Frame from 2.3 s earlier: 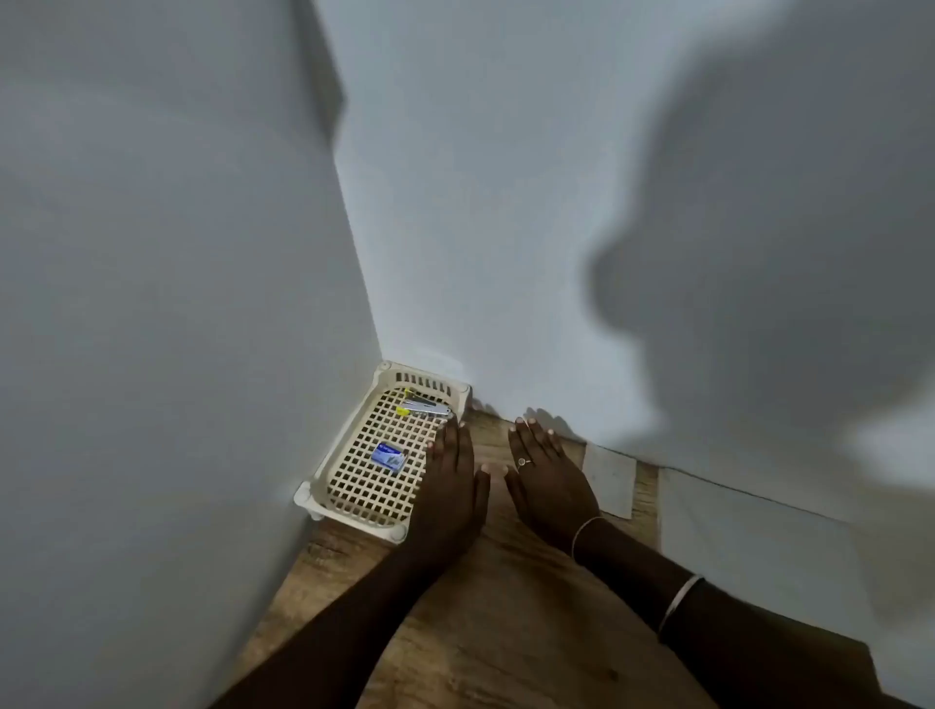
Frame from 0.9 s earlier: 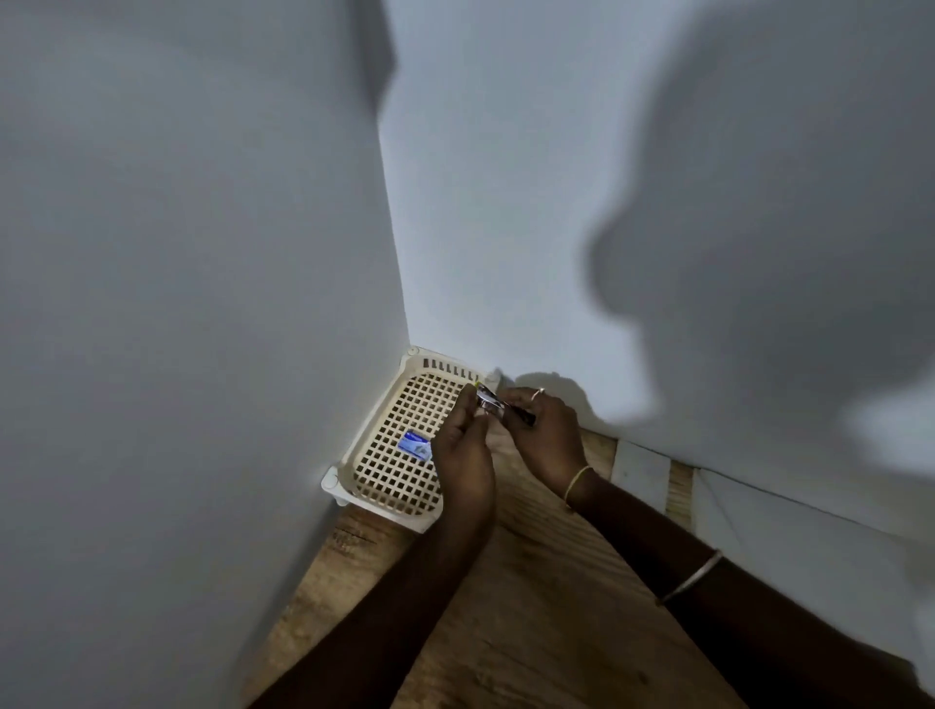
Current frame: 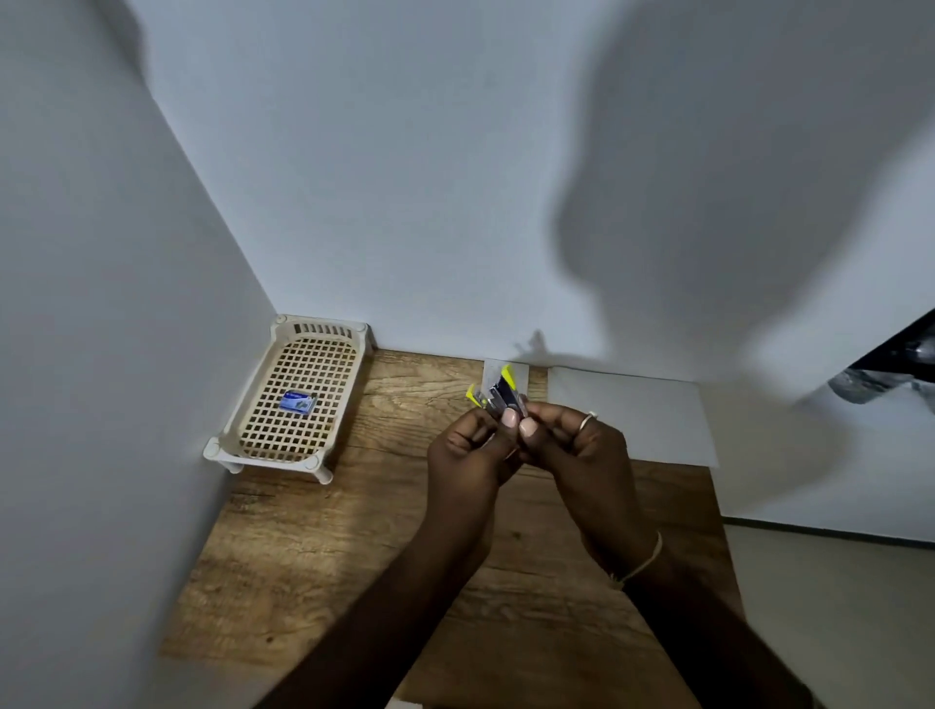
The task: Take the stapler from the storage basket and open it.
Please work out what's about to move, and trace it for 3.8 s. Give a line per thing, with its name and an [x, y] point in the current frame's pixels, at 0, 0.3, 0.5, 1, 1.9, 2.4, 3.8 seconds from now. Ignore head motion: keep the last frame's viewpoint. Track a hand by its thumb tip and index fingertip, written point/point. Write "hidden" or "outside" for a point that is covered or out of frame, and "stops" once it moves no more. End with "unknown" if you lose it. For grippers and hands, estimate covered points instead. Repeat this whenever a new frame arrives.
small metal stapler with yellow tips: [498, 403] [511, 412] [502, 411] [506, 447] [508, 517] [443, 549] [498, 497]
left hand: [513, 419]/[525, 408] [493, 405]/[507, 399] [465, 390]/[480, 387] [469, 417]/[481, 406] [474, 453]/[496, 458] [432, 504]/[442, 476] [473, 464]/[477, 455]
right hand: [525, 426]/[520, 404] [529, 414]/[524, 397] [528, 417]/[523, 402] [512, 394]/[483, 377] [489, 448]/[446, 435] [410, 502]/[431, 484] [521, 504]/[527, 449]

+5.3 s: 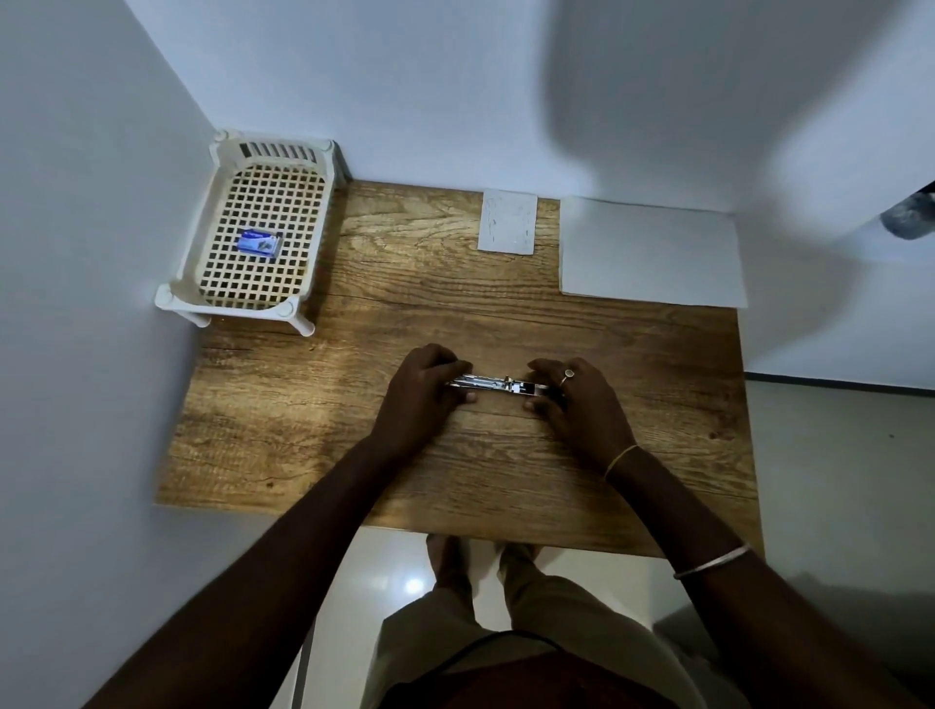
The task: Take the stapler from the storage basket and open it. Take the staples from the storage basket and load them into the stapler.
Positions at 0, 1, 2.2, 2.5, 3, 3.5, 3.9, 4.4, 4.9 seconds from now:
small metal stapler with yellow tips: [504, 384] hidden [440, 396] stops
small blue staple box: [259, 243] [241, 237] [349, 277] [388, 314] [394, 330] [396, 338] [401, 329] [397, 327] [385, 344]
left hand: [471, 398]/[465, 367] [223, 253]/[227, 227] [346, 296]/[326, 272] [391, 330]/[369, 307] [391, 340]/[378, 325] [399, 346]/[377, 334] [404, 338]/[386, 319] [402, 333]/[386, 316] [400, 353]/[373, 326]
right hand: [533, 403]/[535, 369] [289, 249]/[284, 227] [379, 297]/[383, 264] [419, 339]/[429, 301] [442, 357]/[452, 313] [459, 358]/[459, 341] [461, 361]/[457, 335] [460, 356]/[451, 332] [464, 346]/[468, 341]

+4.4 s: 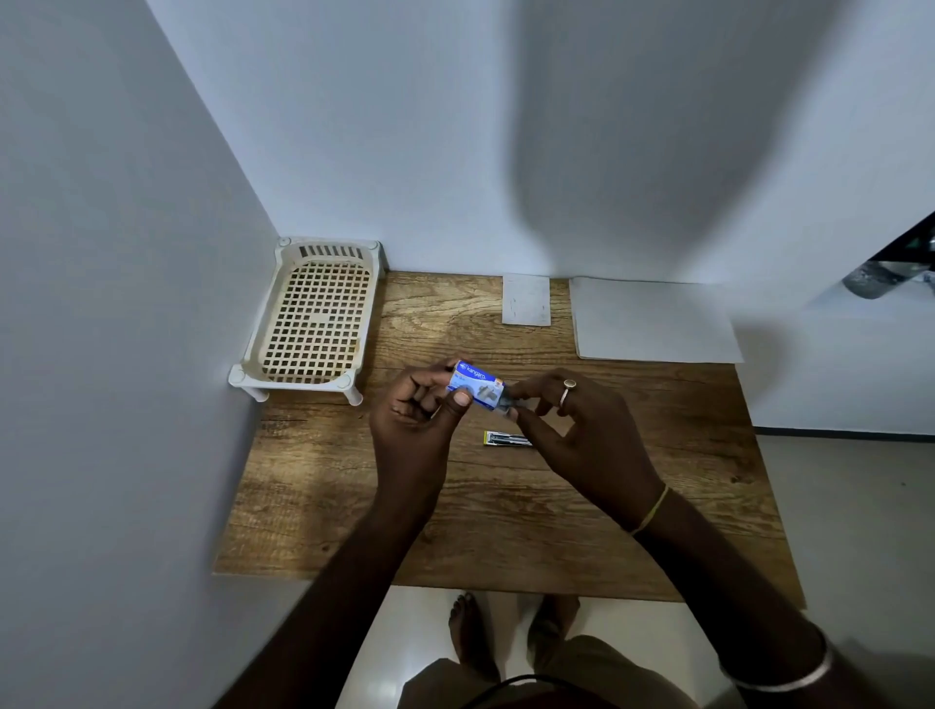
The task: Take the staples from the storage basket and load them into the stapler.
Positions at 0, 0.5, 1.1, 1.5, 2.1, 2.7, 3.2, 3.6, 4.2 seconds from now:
small blue staple box: [478, 386] [468, 400] [431, 462] [431, 478] [438, 473] stops
strip of staples: hidden [516, 401] [462, 439] [442, 445] [469, 433] [516, 415] [523, 421] [532, 412] [510, 437]
left hand: [465, 394]/[453, 380] [462, 411]/[440, 389] [448, 475]/[414, 448] [466, 488]/[423, 461] [467, 472]/[427, 445] [517, 416]/[516, 413] [526, 427]/[513, 404] [519, 415]/[509, 382] [492, 458]/[494, 409]
right hand: [517, 410]/[509, 391] [518, 402]/[521, 397] [468, 437]/[468, 435] [450, 448]/[446, 446] [472, 433]/[473, 433] [519, 428]/[524, 407] [529, 428]/[525, 401] [535, 418]/[527, 388] [520, 439]/[512, 417]

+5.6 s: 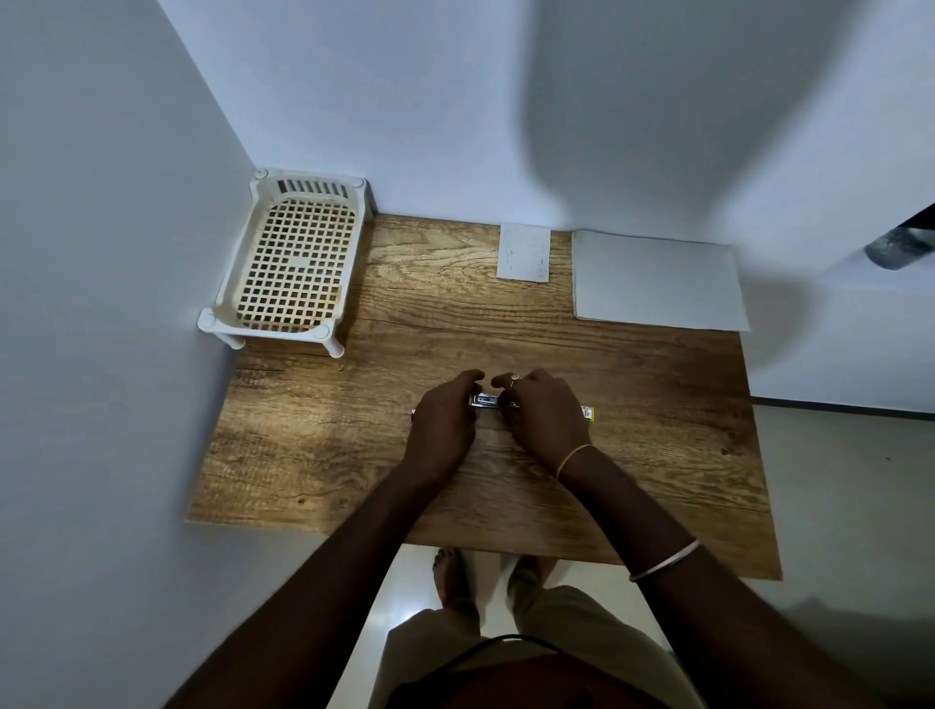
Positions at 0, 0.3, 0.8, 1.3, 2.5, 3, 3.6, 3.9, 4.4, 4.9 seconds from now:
small metal stapler with yellow tips: [511, 405] [511, 404] [512, 400] [529, 395] [564, 432] [563, 439] [564, 434] [582, 410] [571, 387] [595, 410]
left hand: [472, 410]/[478, 369] [470, 408]/[479, 370] [479, 406]/[482, 369] [496, 395]/[495, 366] [513, 410]/[512, 385] [515, 402]/[512, 380] [503, 394]/[498, 375] [492, 378]/[488, 357] [515, 368]/[509, 348] [554, 390]/[531, 345]
right hand: [509, 404]/[496, 380] [520, 412]/[517, 378] [518, 405]/[513, 391] [535, 401]/[519, 384] [559, 412]/[552, 387] [551, 409]/[540, 382] [549, 411]/[552, 369] [581, 398]/[588, 354] [556, 366]/[559, 353] [563, 403]/[549, 376]

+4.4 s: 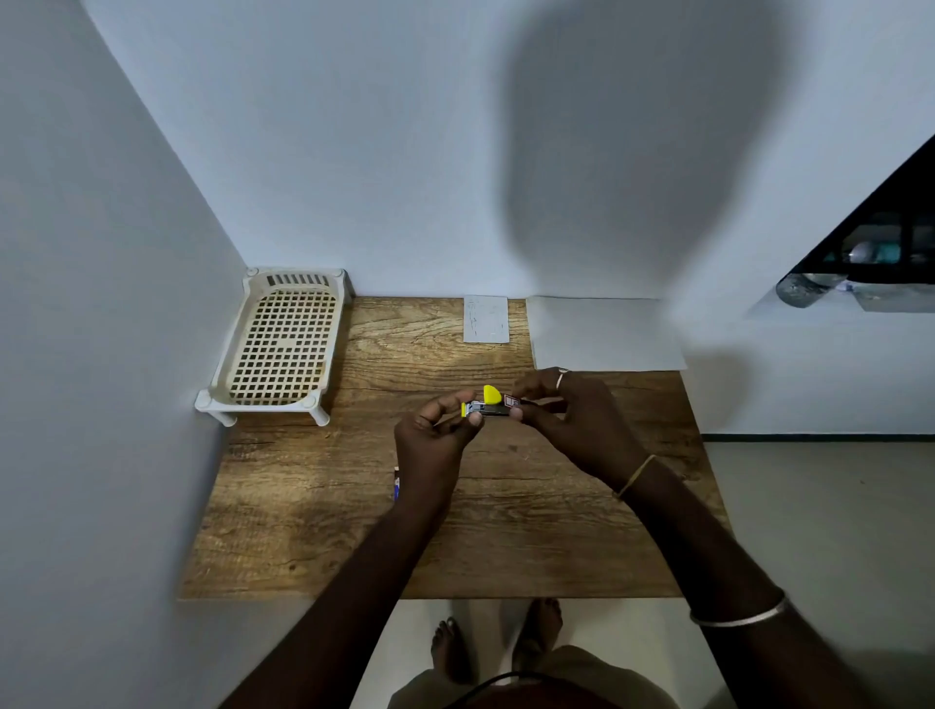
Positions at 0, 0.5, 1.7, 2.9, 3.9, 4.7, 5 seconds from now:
small metal stapler with yellow tips: [494, 405] [513, 423] [523, 456] [525, 459] stops
left hand: [479, 415]/[473, 398] [512, 429]/[490, 394] [515, 477]/[510, 437] [526, 482]/[512, 424] [533, 517]/[507, 428] [512, 481]/[512, 420] [513, 469]/[517, 425]
right hand: [511, 408]/[513, 397] [523, 441]/[509, 419] [528, 469]/[524, 446] [532, 473]/[527, 435] [516, 437]/[531, 429] [526, 471]/[528, 455] [537, 469]/[532, 459]

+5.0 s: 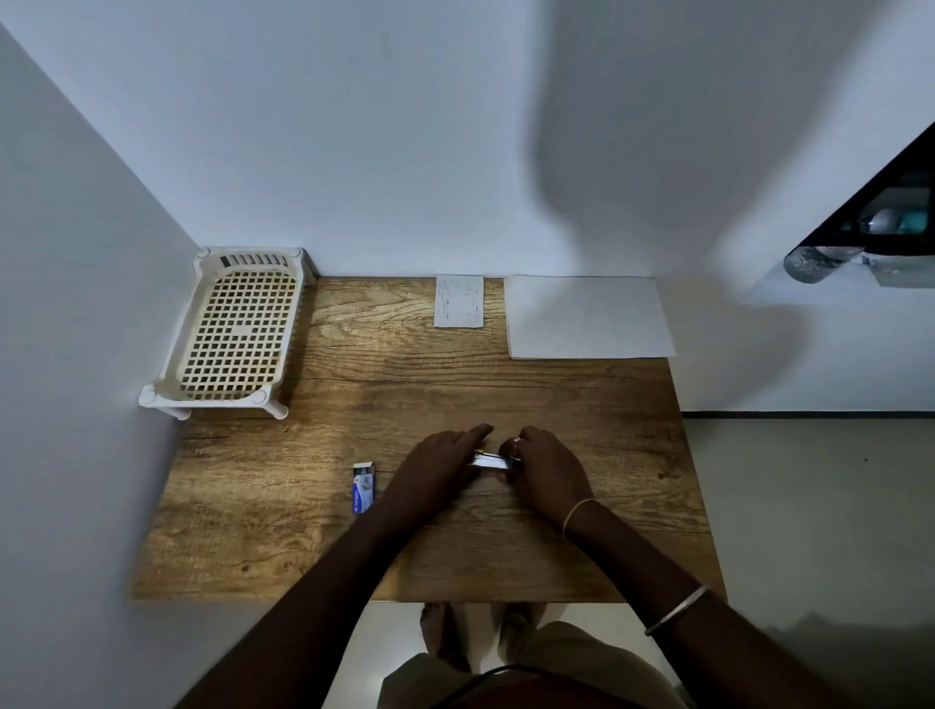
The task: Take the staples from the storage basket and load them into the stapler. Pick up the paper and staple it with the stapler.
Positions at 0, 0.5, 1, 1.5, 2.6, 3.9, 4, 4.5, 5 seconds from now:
left hand: [478, 467]/[485, 420] [482, 487]/[484, 419] [484, 490]/[484, 419] [483, 491]/[483, 420] [457, 393]/[449, 341] [465, 432]/[459, 403] [468, 448]/[460, 423] [490, 526]/[478, 496] [458, 474]/[477, 436]
right hand: [504, 467]/[499, 456] [497, 482]/[501, 452] [498, 482]/[502, 447] [499, 483]/[502, 450] [478, 388]/[483, 345] [486, 407]/[497, 381] [486, 417]/[499, 395] [484, 443]/[502, 439] [491, 455]/[485, 436]

